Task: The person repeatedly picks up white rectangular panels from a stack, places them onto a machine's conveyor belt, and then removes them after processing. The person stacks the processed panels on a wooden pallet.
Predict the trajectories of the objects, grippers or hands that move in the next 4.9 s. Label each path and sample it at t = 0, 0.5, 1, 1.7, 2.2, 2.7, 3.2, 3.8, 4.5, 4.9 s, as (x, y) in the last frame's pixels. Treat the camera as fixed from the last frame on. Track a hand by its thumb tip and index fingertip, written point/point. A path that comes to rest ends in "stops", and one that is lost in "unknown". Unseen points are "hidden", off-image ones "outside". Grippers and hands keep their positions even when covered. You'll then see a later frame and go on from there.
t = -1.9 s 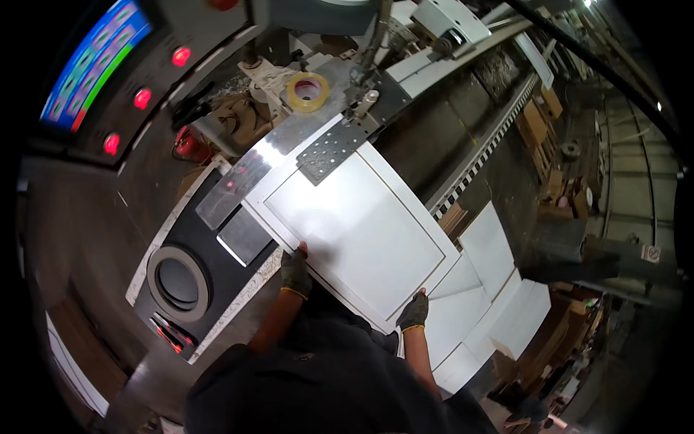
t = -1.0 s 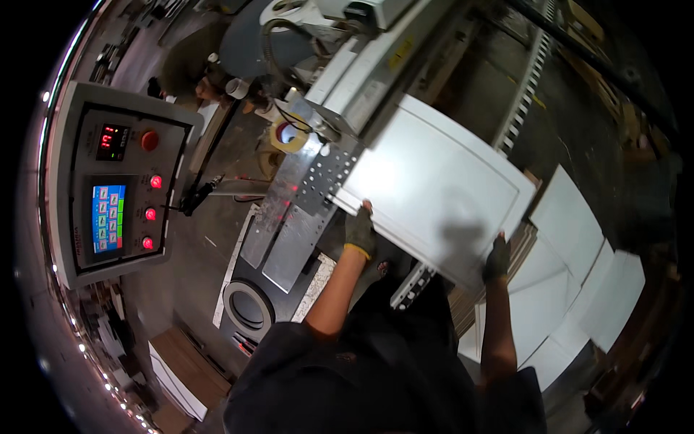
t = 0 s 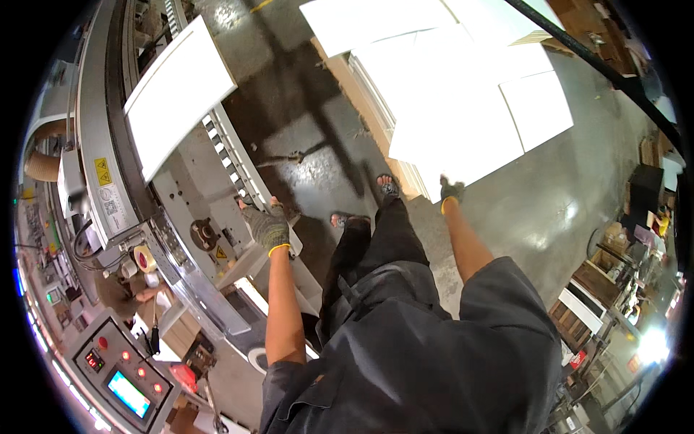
white rectangular door panel: (455, 128) (451, 139) (446, 128) (378, 111) (289, 124) (246, 222) (252, 234) (239, 241) (200, 221) (159, 153)
left hand: (275, 199)/(240, 203) (269, 203)/(238, 206) (385, 163)/(392, 166) (362, 163)/(335, 162) (306, 323)/(270, 275) (236, 306)/(233, 286) (246, 281)/(246, 263) (239, 280)/(253, 270) (220, 263)/(230, 256) (198, 245)/(209, 231)
right hand: (441, 177)/(458, 183) (467, 162)/(469, 167) (457, 182)/(445, 189) (398, 143)/(396, 126) (292, 119)/(275, 99) (350, 113)/(326, 96) (338, 152)/(339, 151) (308, 171)/(312, 175) (310, 141)/(322, 143) (263, 117)/(268, 128)

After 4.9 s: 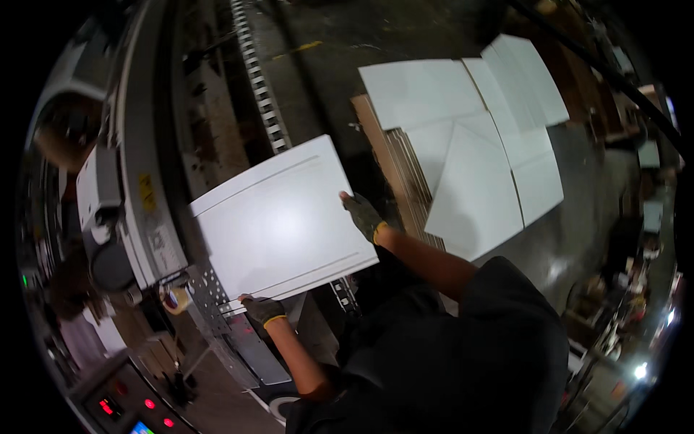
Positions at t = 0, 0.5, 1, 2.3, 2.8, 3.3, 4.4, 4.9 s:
white rectangular door panel: (284, 222) outside stops
white rectangular door panel: (477, 195) (477, 195) (481, 197) (555, 226) (604, 205) (481, 272) (289, 366) (265, 354)
left hand: (237, 296)/(246, 282) (264, 250)/(273, 249) (326, 249)/(299, 251) (467, 210)/(475, 192) (563, 177)/(551, 161) (311, 317)/(297, 299) (290, 336)/(292, 327) (289, 340)/(291, 332)
right hand: (344, 192)/(339, 199) (421, 228)/(414, 234) (435, 232)/(427, 227) (496, 222)/(481, 228) (441, 226)/(417, 238) (461, 183)/(437, 177) (378, 242)/(377, 240) (382, 242)/(381, 240)

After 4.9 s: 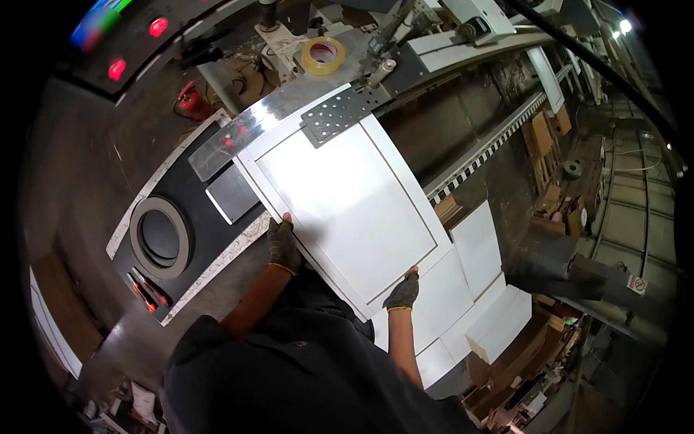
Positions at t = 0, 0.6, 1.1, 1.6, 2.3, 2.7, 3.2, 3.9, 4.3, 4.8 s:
white rectangular door panel: (342, 206) (382, 182) (419, 158) (525, 82) stops
left hand: (286, 212)/(288, 209) (324, 179)/(325, 182) (362, 140)/(363, 149) (390, 240)/(386, 214) (388, 236)/(383, 211) (385, 230)/(382, 213) (364, 182)/(360, 164) (381, 214)/(370, 200) (354, 205)/(346, 205) (471, 139)/(457, 130)
right hand: (417, 266)/(407, 263) (440, 234)/(426, 228) (462, 201)/(451, 206) (413, 262)/(405, 261) (344, 319)/(340, 320) (338, 330)/(332, 330) (352, 314)/(346, 313) (386, 296)/(382, 294) (412, 271)/(409, 275) (457, 222)/(456, 223)

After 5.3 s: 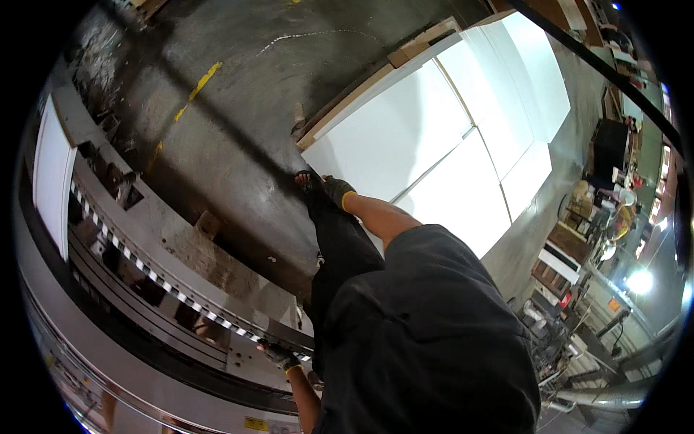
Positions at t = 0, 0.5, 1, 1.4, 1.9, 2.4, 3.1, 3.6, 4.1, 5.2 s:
stack of white panels: (526, 78) (526, 78) (526, 78) (526, 78) (526, 78) (526, 78) (518, 73) (517, 76) (514, 64) (471, 72)
left hand: (257, 344)/(262, 333) (195, 307)/(196, 304) (190, 43)/(193, 47) outside outside outside (502, 21)/(497, 21) (501, 20)/(495, 20) (477, 10)/(470, 10) (385, 35)/(379, 39)
right hand: (329, 192)/(325, 184) (332, 172)/(330, 171) (344, 88)/(344, 93) (353, 90)/(350, 91) (410, 65)/(400, 69) (445, 49)/(442, 40) (449, 40)/(440, 43) (442, 50)/(447, 45) (434, 56)/(434, 50) (385, 109)/(389, 108)

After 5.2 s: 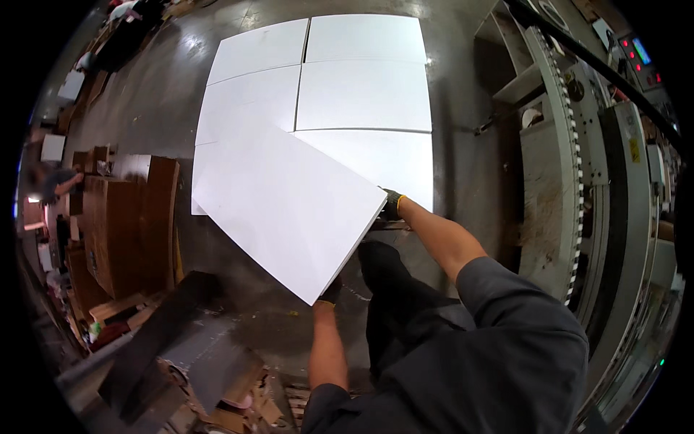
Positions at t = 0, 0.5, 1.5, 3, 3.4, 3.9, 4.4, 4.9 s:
stack of white panels: (287, 208) (325, 184) (365, 121) (381, 81) (359, 50) (359, 46) (383, 12) outside
white rectangular door panel: hidden hidden hidden hidden hidden hidden (397, 53) (422, 79)
left hand: (326, 269)/(330, 267) (379, 256)/(377, 253) (438, 177)/(435, 172) (431, 53)/(429, 69) (405, 32)/(397, 47) (400, 33)/(393, 47) (419, 41)/(429, 62) unknown
right hand: (369, 211)/(363, 208) (388, 170)/(386, 176) (388, 90)/(399, 103) (361, 21)/(351, 16) (374, 23)/(354, 23) (372, 26)/(351, 25) (346, 21)/(338, 28) (371, 34)/(365, 39)

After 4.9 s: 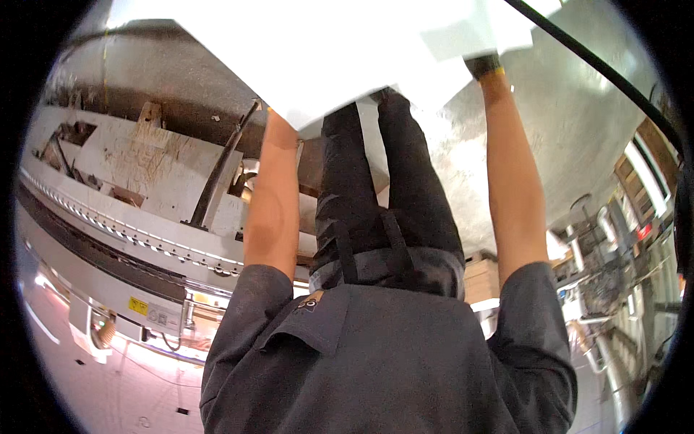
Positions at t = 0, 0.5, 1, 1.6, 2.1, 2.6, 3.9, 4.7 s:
white rectangular door panel: (314, 43) outside (336, 3) (280, 22) (200, 151) (232, 211) (245, 277) (243, 259)
right hand: (457, 37)/(457, 23) (461, 32)/(463, 17) (517, 75)/(533, 54) (403, 168)/(400, 154) outside/(302, 2) (160, 172)/(142, 213) (182, 282)/(189, 238) (202, 240)/(215, 235)

